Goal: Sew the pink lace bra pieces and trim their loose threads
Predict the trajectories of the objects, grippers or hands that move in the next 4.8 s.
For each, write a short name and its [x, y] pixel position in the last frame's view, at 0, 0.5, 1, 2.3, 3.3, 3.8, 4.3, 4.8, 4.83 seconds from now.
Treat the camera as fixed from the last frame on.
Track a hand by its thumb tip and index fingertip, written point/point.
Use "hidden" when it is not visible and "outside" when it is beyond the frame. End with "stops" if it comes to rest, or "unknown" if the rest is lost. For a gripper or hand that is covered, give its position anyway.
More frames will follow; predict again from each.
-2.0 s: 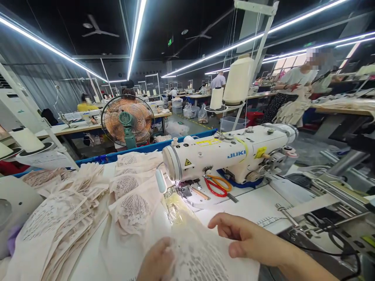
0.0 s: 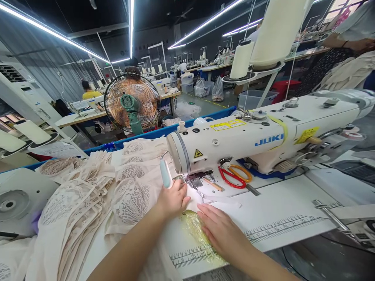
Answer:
pink lace bra piece: [145, 211] [145, 210] [145, 208] [146, 210] [145, 207] [144, 201] [146, 208] [148, 216] [148, 218]
left hand: [189, 198]/[188, 186] [188, 200]/[189, 190] [192, 202]/[189, 190] [177, 205]/[189, 202] [175, 200]/[187, 197] [176, 196]/[186, 194] unknown
right hand: [206, 225]/[196, 215] [204, 230]/[192, 215] [204, 230]/[194, 215] [249, 244]/[237, 233] [240, 232]/[233, 231] [239, 232]/[232, 231] [239, 231]/[232, 230] [168, 261]/[170, 266] [169, 261]/[171, 266]

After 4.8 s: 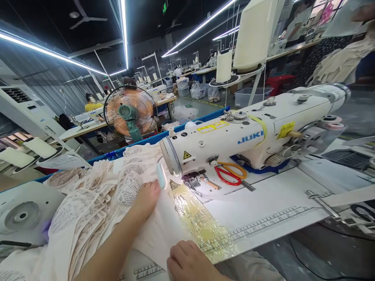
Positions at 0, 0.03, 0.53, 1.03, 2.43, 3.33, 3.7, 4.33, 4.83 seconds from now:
pink lace bra piece: [149, 219] [150, 221] [159, 235] [157, 222] [147, 216] stops
left hand: [155, 194]/[163, 186] [152, 197]/[160, 189] [130, 200]/[133, 206] [177, 184]/[176, 184] [187, 198]/[186, 187] [190, 201]/[188, 190] stops
right hand: [171, 261]/[173, 266] [172, 262]/[174, 266] [205, 220]/[205, 230] [186, 212]/[184, 207] [198, 221]/[191, 209] stops

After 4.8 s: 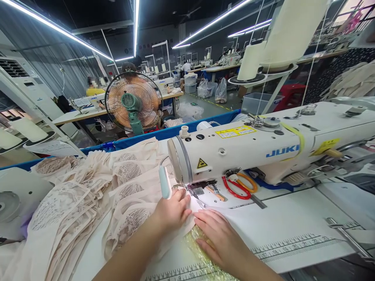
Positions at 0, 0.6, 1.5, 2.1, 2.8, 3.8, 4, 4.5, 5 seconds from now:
pink lace bra piece: [141, 220] [141, 219] [140, 219] [141, 213] [138, 205] [134, 193] [133, 184] stops
left hand: [189, 211]/[189, 196] [190, 209]/[188, 195] [189, 213]/[190, 208] [189, 211]/[194, 210] [181, 199]/[188, 196] [148, 223]/[147, 210] [150, 243]/[153, 225] unknown
right hand: [200, 236]/[194, 223] [201, 236]/[194, 222] [200, 234]/[194, 217] [202, 233]/[194, 216] [201, 233]/[195, 218] [235, 278]/[223, 262] [235, 280]/[225, 267] outside [218, 252]/[208, 229]

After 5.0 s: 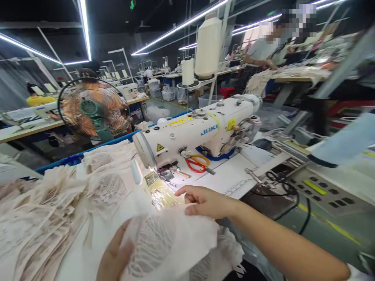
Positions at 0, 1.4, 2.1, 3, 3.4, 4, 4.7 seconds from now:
pink lace bra piece: [164, 242] [124, 218] [123, 217] [122, 216] [121, 214] [120, 210] [121, 208]
left hand: [121, 229]/[128, 215] [165, 194]/[161, 185] [165, 193]/[162, 185] [161, 204]/[165, 195] [158, 202]/[165, 194] [154, 196]/[162, 191] [149, 188]/[156, 182]
right hand: [183, 211]/[176, 199] [181, 213]/[174, 207] [180, 219]/[172, 209] [171, 215]/[162, 203] [177, 213]/[170, 204] [179, 211]/[173, 203] [173, 219]/[166, 213]

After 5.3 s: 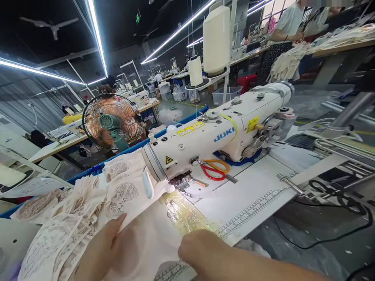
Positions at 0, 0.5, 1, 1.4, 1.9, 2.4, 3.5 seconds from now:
pink lace bra piece: [146, 230] [149, 231] [149, 238] [145, 240] [145, 237] [145, 236] [137, 224]
left hand: [114, 231]/[125, 215] [143, 200]/[145, 197] [164, 182]/[165, 179] [177, 209]/[177, 198] [178, 203]/[176, 192] [178, 202]/[177, 193] [175, 205]/[180, 200]
right hand: [194, 268]/[191, 265] [189, 202]/[184, 205] [172, 235]/[166, 210] [184, 234]/[174, 218] [190, 225]/[181, 214] [190, 223]/[182, 215] [189, 219]/[179, 206]

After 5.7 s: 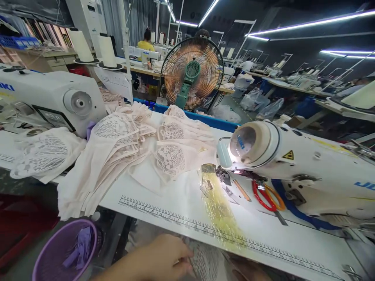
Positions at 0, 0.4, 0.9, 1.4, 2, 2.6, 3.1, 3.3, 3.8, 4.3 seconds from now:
pink lace bra piece: [204, 264] [201, 261] [232, 242] [177, 166] [176, 171] [178, 170] [178, 168] [178, 168] [179, 166] [181, 165]
left hand: [187, 272]/[185, 274] [184, 276]/[186, 266] [209, 228]/[214, 220] [158, 149]/[159, 141] [218, 195]/[218, 182] [223, 185]/[220, 179] [220, 188]/[222, 181] [220, 188]/[222, 181] [216, 186]/[218, 185] [213, 185]/[219, 184]

